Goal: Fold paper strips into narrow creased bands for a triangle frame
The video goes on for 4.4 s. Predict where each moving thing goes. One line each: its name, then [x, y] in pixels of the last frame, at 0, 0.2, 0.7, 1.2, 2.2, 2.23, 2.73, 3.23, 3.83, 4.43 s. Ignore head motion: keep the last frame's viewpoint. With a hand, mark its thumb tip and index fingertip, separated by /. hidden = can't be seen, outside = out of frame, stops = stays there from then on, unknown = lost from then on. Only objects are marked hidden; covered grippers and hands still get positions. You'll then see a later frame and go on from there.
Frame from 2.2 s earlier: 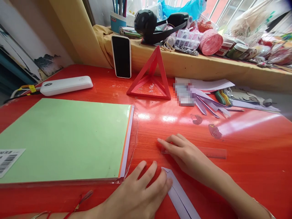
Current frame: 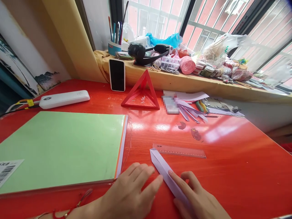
folded lavender paper strip: [172, 179] [170, 172] [181, 181] [181, 188] [180, 184] [180, 184] [180, 183] [181, 183] [181, 182] [179, 178]
left hand: [148, 186]/[162, 178] [152, 202]/[166, 194] [153, 189]/[158, 197] [153, 182]/[156, 186] [146, 208]/[147, 216] [146, 208]/[147, 216] [145, 207]/[144, 217] [147, 208]/[144, 218] [145, 207]/[146, 214] [147, 209]/[147, 213]
right hand: [183, 193]/[169, 173] [172, 190]/[160, 177] [179, 200]/[185, 169] [163, 201]/[154, 194] [167, 203]/[166, 214] [167, 202]/[166, 213] [163, 202]/[165, 211] unknown

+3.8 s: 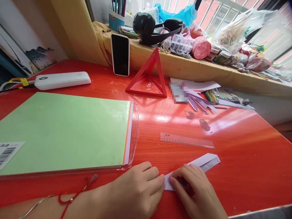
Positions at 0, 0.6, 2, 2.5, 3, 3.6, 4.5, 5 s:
left hand: [155, 192]/[155, 198] [156, 193]/[156, 197] [162, 195]/[166, 191] [166, 204]/[170, 194] [161, 192]/[157, 200] [160, 192]/[159, 196] [162, 195]/[157, 201] [165, 197]/[173, 191]
right hand: [172, 176]/[174, 185] [171, 173]/[173, 182] [174, 174]/[177, 184] [173, 173]/[178, 183] [175, 173]/[178, 182] [183, 181]/[177, 181] [175, 182]/[171, 187] [177, 178]/[172, 184]

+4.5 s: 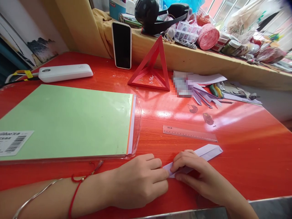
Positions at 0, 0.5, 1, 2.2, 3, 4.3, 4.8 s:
folded lavender paper strip: [191, 161] [192, 160] [194, 161] [192, 184] [185, 175] stops
left hand: [164, 182]/[159, 187] [167, 184]/[174, 179] [161, 183]/[160, 189] [164, 180]/[175, 171] [165, 180]/[171, 175] [168, 178]/[173, 169] [167, 180]/[172, 173]
right hand: [177, 171]/[173, 176] [178, 168]/[173, 173] [180, 176]/[166, 169] [177, 152]/[163, 145] [173, 142]/[171, 151] [173, 146]/[171, 151] [176, 150]/[170, 152]

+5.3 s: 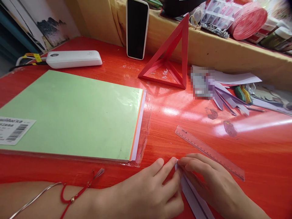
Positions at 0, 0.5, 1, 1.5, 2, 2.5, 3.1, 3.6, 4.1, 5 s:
folded lavender paper strip: [196, 201] [197, 201] [198, 198] [197, 195] [197, 195] [197, 196] [197, 197] [205, 200] [207, 202] [204, 200]
clear plastic ruler: [209, 153] [209, 153] [209, 153] [209, 153] [211, 155] [218, 160] [216, 161] [209, 153] [209, 157] [215, 159]
left hand: [175, 200]/[177, 191] [175, 201]/[177, 190] [174, 198]/[177, 189] [173, 195]/[178, 190] [173, 197]/[178, 188] [174, 200]/[179, 187] [177, 200]/[180, 187] [178, 205]/[180, 189] [177, 204]/[180, 189] [174, 210]/[184, 186]
right hand: [190, 171]/[180, 175] [192, 169]/[184, 171] [192, 165]/[183, 169] [196, 165]/[190, 171] [199, 147]/[192, 144] [194, 150]/[183, 135] [190, 154]/[176, 151] [183, 155]/[172, 158] [178, 155]/[168, 156] [192, 140]/[182, 128]

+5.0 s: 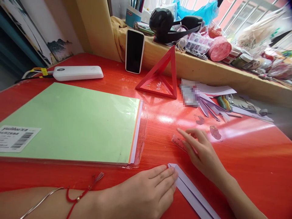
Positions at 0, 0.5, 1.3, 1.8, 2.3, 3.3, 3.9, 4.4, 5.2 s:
folded lavender paper strip: [195, 196] [196, 195] [184, 198] [184, 199] [185, 200] [185, 193] [185, 199] [185, 201] [196, 192]
clear plastic ruler: [202, 158] [203, 160] [203, 160] [203, 160] [203, 160] [204, 156] [201, 151] [200, 150] [204, 147]
left hand: [170, 208]/[179, 186] [168, 213]/[175, 190] [166, 198]/[170, 189] [166, 201]/[170, 189] [168, 202]/[172, 186] [169, 195]/[172, 180] [166, 202]/[175, 186] [167, 201]/[176, 187] [166, 196]/[175, 178]
right hand: [184, 143]/[175, 133] [176, 160]/[171, 164] [176, 159]/[174, 163] [177, 162]/[173, 166] [178, 161]/[173, 164] [191, 150]/[179, 145] [182, 161]/[172, 155] [178, 159]/[171, 157] [186, 138]/[176, 128]

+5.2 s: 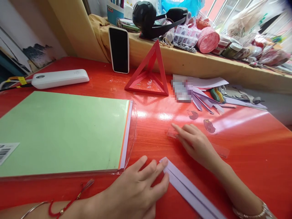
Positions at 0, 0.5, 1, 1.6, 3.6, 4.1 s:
folded lavender paper strip: [190, 191] [193, 171] [176, 167] [173, 169] [175, 170] [179, 169]
left hand: [160, 198]/[168, 178] [156, 184]/[166, 167] [158, 163]/[155, 170] [153, 161]/[151, 173] unknown
right hand: [178, 136]/[168, 126] [200, 137]/[190, 123] [199, 178]/[182, 167] [195, 171]/[184, 173] [212, 180]/[205, 183] [210, 171]/[211, 182]

